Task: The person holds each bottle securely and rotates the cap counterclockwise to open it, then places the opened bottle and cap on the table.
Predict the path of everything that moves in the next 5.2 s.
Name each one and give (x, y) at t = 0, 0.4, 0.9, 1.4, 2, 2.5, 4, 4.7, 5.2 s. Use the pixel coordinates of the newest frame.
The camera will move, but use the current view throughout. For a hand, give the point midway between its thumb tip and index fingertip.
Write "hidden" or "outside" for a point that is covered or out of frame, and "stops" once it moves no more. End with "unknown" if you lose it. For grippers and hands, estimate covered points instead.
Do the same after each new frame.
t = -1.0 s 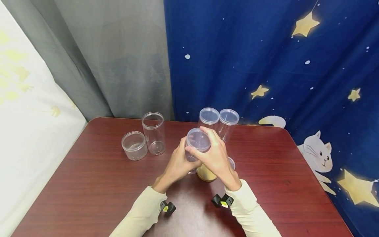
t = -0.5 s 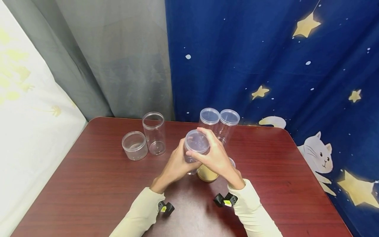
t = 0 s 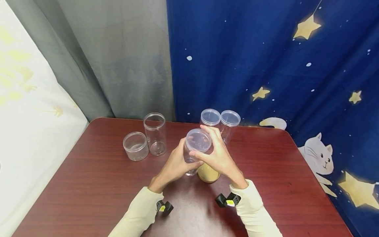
tall clear plastic jar: (194, 157) (193, 157) (193, 160) (192, 156) (192, 154) (192, 155) (192, 169) (192, 165) (193, 157)
clear plastic screw lid: (198, 140) (197, 141) (196, 143) (195, 140) (194, 139) (194, 139) (193, 149) (192, 147) (194, 139)
left hand: (194, 150) (194, 151) (194, 153) (192, 151) (190, 149) (191, 150) (191, 163) (191, 161) (193, 150)
right hand: (192, 140) (191, 144) (192, 146) (193, 140) (186, 140) (186, 142) (187, 154) (192, 141) (197, 136)

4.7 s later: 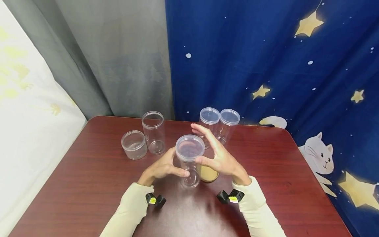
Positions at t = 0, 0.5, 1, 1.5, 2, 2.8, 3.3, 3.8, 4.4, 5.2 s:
tall clear plastic jar: (190, 165) (191, 156) (192, 154) (192, 155) (192, 157) (193, 163) (193, 165) (193, 167) (192, 155) (191, 154)
clear plastic screw lid: (190, 147) (192, 138) (195, 138) (194, 138) (194, 141) (195, 146) (195, 149) (196, 151) (195, 140) (192, 139)
left hand: (189, 160) (191, 149) (192, 149) (192, 150) (192, 150) (193, 156) (193, 158) (194, 160) (191, 149) (189, 150)
right hand: (190, 141) (195, 136) (186, 139) (186, 141) (186, 145) (188, 152) (189, 155) (191, 153) (193, 137) (185, 143)

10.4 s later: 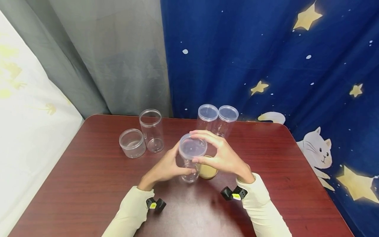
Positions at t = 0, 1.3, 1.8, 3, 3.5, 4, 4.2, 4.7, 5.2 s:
right hand: (188, 150) (188, 143) (187, 146) (187, 149) (188, 150) (189, 151) (190, 149) (195, 140) (188, 147)

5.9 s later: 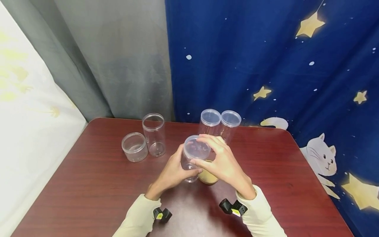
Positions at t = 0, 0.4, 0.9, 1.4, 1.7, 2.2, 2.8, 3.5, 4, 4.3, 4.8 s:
tall clear plastic jar: (192, 163) (193, 164) (194, 165) (193, 164) (194, 162) (195, 163) (194, 163) (191, 165) (190, 163) (190, 164) (191, 170)

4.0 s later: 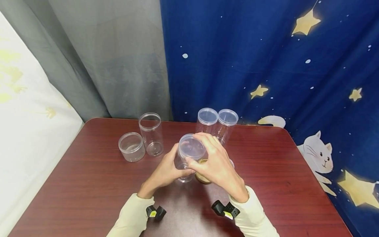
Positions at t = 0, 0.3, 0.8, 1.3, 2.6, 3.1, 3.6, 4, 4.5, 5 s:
tall clear plastic jar: (187, 163) (187, 163) (188, 169) (186, 171) (163, 160) (158, 159) (155, 159) (153, 159) stops
clear plastic screw lid: (192, 146) (192, 146) (191, 151) (195, 147) (212, 143) (221, 145) (229, 147) (234, 151) (242, 152) (244, 154)
left hand: (188, 158) (188, 158) (188, 161) (186, 162) (161, 154) (156, 153) (153, 152) (151, 153) (150, 152) (148, 152)
right hand: (187, 150) (186, 150) (185, 154) (190, 150) (206, 142) (216, 145) (228, 148) (233, 151) (240, 151) (242, 153)

